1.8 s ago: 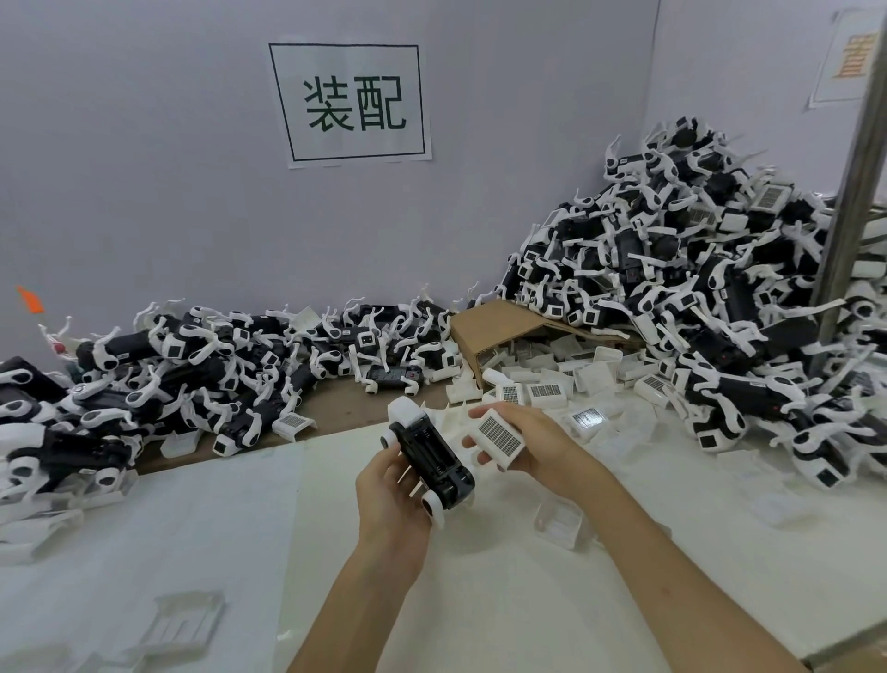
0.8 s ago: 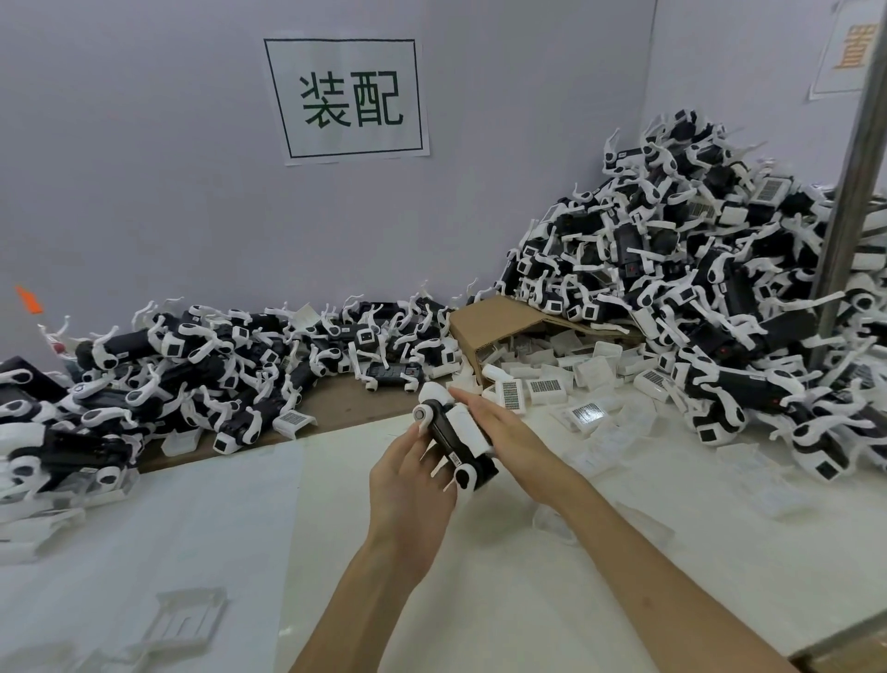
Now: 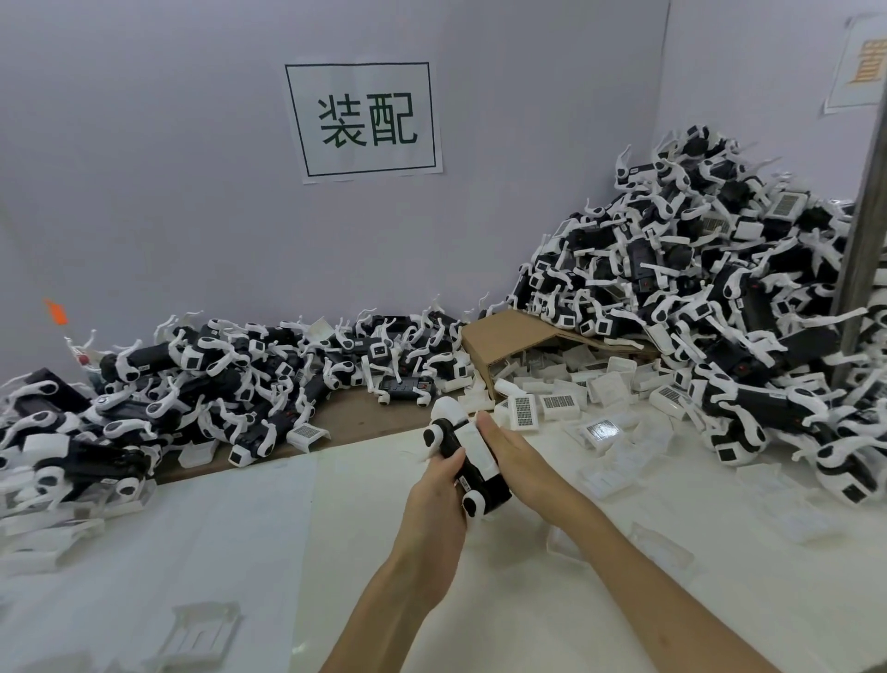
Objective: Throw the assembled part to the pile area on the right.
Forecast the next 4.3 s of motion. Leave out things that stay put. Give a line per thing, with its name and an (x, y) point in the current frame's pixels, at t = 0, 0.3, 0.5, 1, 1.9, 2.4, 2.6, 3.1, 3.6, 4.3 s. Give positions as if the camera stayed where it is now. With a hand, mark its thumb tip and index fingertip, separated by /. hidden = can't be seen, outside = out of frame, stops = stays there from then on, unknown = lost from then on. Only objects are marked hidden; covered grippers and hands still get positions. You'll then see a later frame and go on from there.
black and white robot dog body: (467, 458) (468, 456) (464, 454) (459, 464) (461, 455) (440, 456) (445, 451) (467, 449) (461, 449) (450, 474)
white cover with grid panel: (477, 450) (474, 450) (467, 448) (459, 459) (464, 449) (439, 443) (449, 441) (476, 446) (465, 448) (452, 477)
left hand: (467, 448)/(479, 422) (488, 458)/(478, 421) (495, 464)/(469, 425) (486, 479)/(472, 443) (476, 456)/(471, 431) (448, 450)/(451, 428) (444, 446)/(449, 424) (457, 455)/(465, 427) (479, 471)/(465, 424) (465, 439)/(468, 470)
right hand: (476, 409)/(451, 446) (470, 410)/(444, 447) (463, 407)/(431, 436) (454, 426)/(437, 441) (466, 404)/(430, 430) (446, 434)/(423, 451) (458, 428)/(427, 441) (465, 410)/(432, 433) (460, 420)/(438, 438) (455, 424)/(445, 423)

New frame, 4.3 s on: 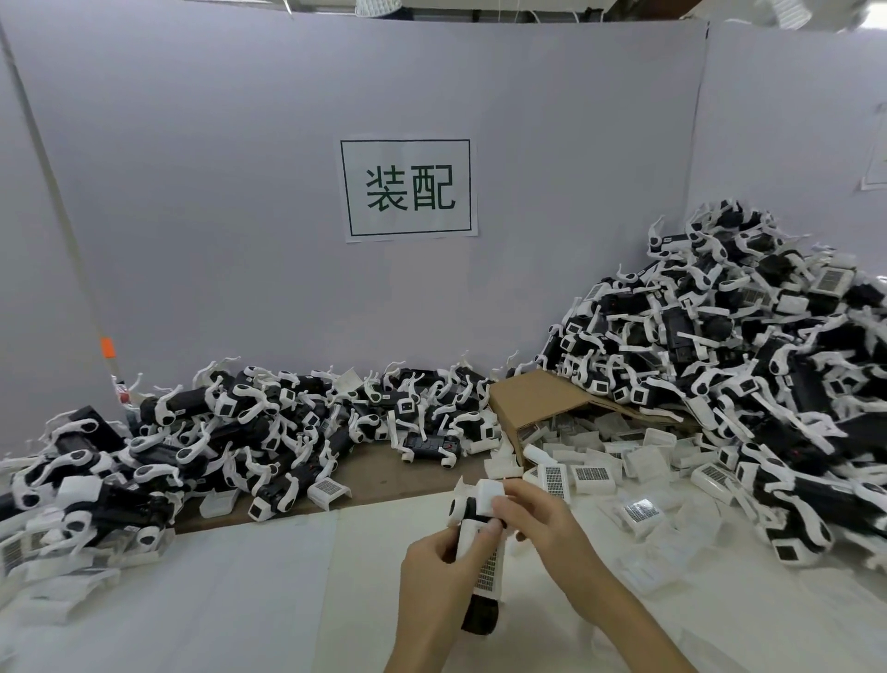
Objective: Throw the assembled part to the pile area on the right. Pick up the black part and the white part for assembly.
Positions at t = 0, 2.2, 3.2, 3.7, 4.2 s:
bunch of robot dog bodies: (219, 436) (219, 436) (237, 456) (318, 477) (449, 474)
left hand: (496, 516)/(499, 552) (228, 529)/(232, 551) (192, 502)/(182, 465) (355, 552)/(326, 491) (456, 533)/(415, 513)
right hand: (487, 499)/(476, 496) (214, 403)/(223, 365) (221, 410)/(237, 397) (277, 431)/(287, 435) (455, 434)/(467, 441)

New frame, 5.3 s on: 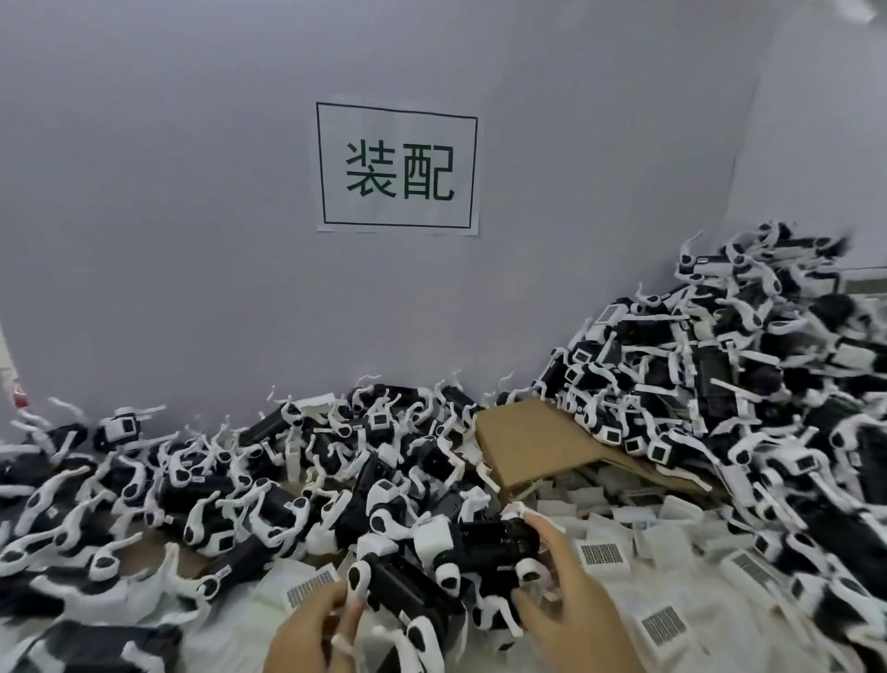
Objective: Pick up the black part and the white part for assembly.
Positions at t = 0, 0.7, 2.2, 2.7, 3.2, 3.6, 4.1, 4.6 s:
bunch of robot dog bodies: (432, 562) (370, 587) (299, 602) hidden hidden hidden hidden hidden
black and white robot dog body: (407, 591) (261, 575) (268, 584) (370, 562) (441, 561) (393, 585) (431, 635) (455, 659)
white cover with grid panel: hidden hidden (551, 574) (551, 574) (551, 574) (551, 574) (551, 574) (544, 609)
black and white robot dog body: (480, 544) (467, 568) (375, 567) stops
left hand: (363, 584)/(360, 592) (232, 621)/(207, 620) (242, 614)/(243, 626) (371, 622)/(330, 586) (438, 642)/(402, 578) (357, 590)/(362, 601) (394, 623)/(387, 649) (418, 639)/(407, 665)
right hand: (506, 589)/(514, 509) (483, 637)/(502, 527) outside/(380, 611) (387, 671)/(442, 544) (502, 566)/(497, 577) (456, 608)/(446, 625) (515, 634)/(504, 611) (550, 548)/(531, 588)

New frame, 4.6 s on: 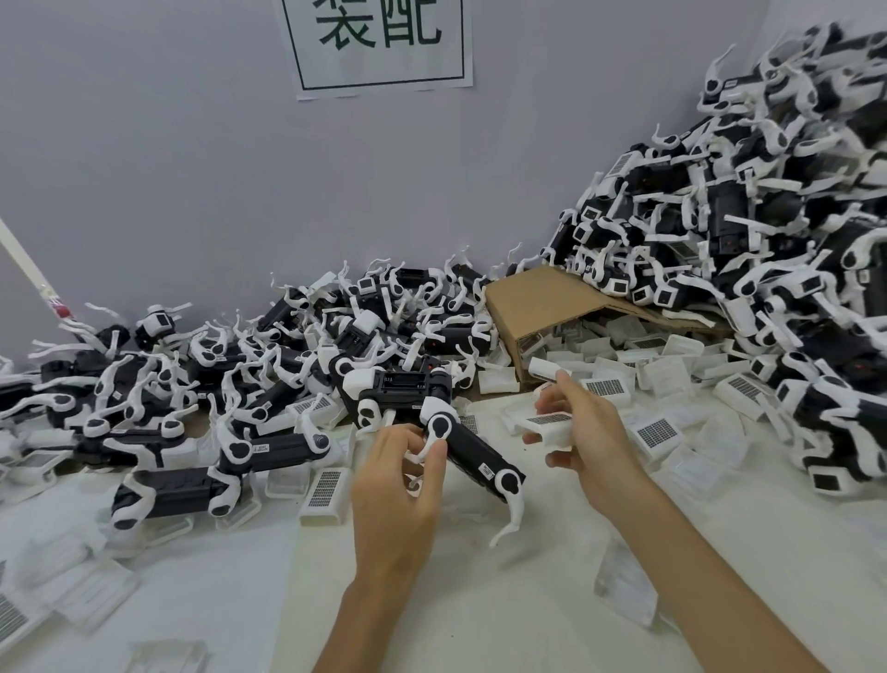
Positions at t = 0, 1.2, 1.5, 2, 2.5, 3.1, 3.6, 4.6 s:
black and white robot dog body: (471, 452) (462, 460) (463, 463) (461, 458) (450, 450) (448, 450) (445, 445) (443, 442)
white cover with grid panel: (549, 423) (483, 445) (480, 442) (470, 436) (453, 431) (453, 431) (452, 432) (446, 433)
left hand: (439, 441)/(432, 459) (421, 434)/(421, 458) (419, 434)/(417, 465) (415, 431)/(416, 462) (400, 430)/(407, 454) (398, 425)/(413, 435) (400, 422)/(418, 424) (383, 429)/(401, 433)
right hand: (553, 374)/(537, 405) (487, 468)/(466, 427) (492, 460)/(461, 419) (496, 449)/(459, 428) (458, 434)/(435, 450) (463, 427)/(416, 441) (458, 426)/(425, 441) (460, 434)/(420, 438)

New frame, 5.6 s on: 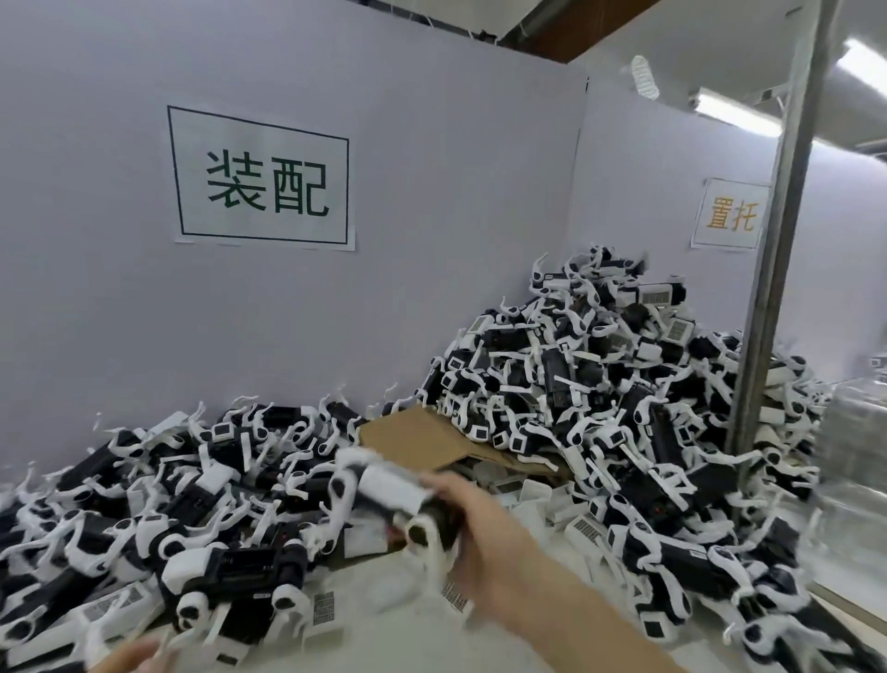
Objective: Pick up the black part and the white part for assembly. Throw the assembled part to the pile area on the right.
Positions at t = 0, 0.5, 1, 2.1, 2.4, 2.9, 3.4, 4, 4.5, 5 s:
black and white robot dog body: (238, 576) (238, 576) hidden (414, 531) (351, 581) (287, 623) (286, 652) (340, 635) (336, 649) (334, 643)
white cover with grid panel: (323, 611) (323, 611) (323, 611) (323, 611) (323, 611) (323, 611) outside (333, 651) (370, 618) (331, 638)

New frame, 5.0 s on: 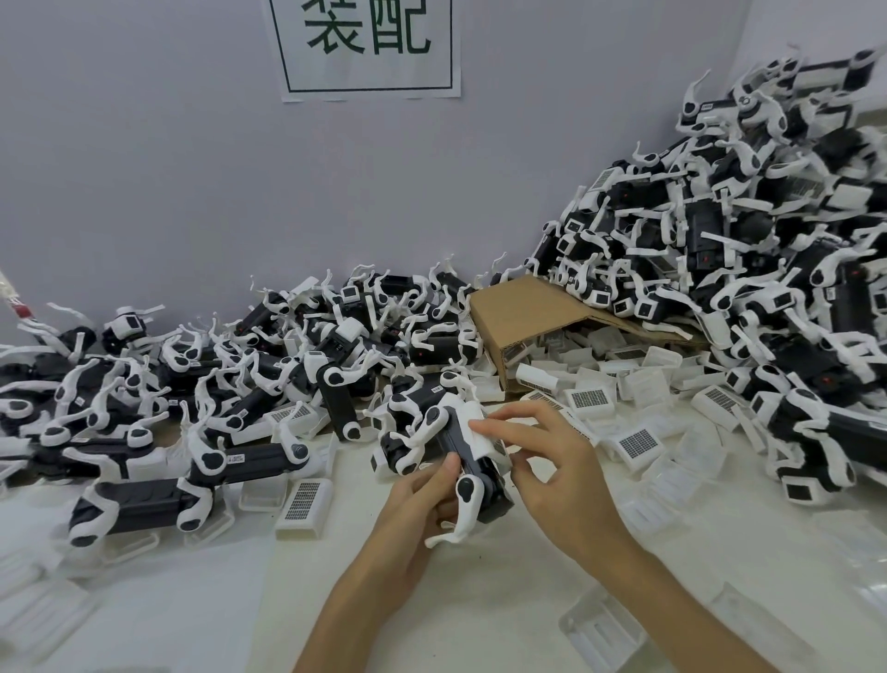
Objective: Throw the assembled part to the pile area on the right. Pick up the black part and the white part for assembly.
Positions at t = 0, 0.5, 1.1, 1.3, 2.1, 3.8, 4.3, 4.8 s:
black and white robot dog body: (468, 452) (457, 451) (452, 470) (466, 462) (477, 467) hidden (834, 53) (834, 53)
white cover with grid panel: (480, 432) (459, 435) (453, 459) (466, 452) (478, 467) hidden (825, 58) (825, 58)
left hand: (464, 450)/(469, 495) (459, 441)/(484, 469) (459, 456)/(480, 453) (462, 445)/(495, 444) (503, 487)/(504, 460) (222, 420)/(266, 455) unknown
right hand: (519, 457)/(470, 426) (497, 453)/(464, 422) (490, 437)/(483, 440) (482, 438)/(451, 457) (475, 455)/(459, 449) unknown

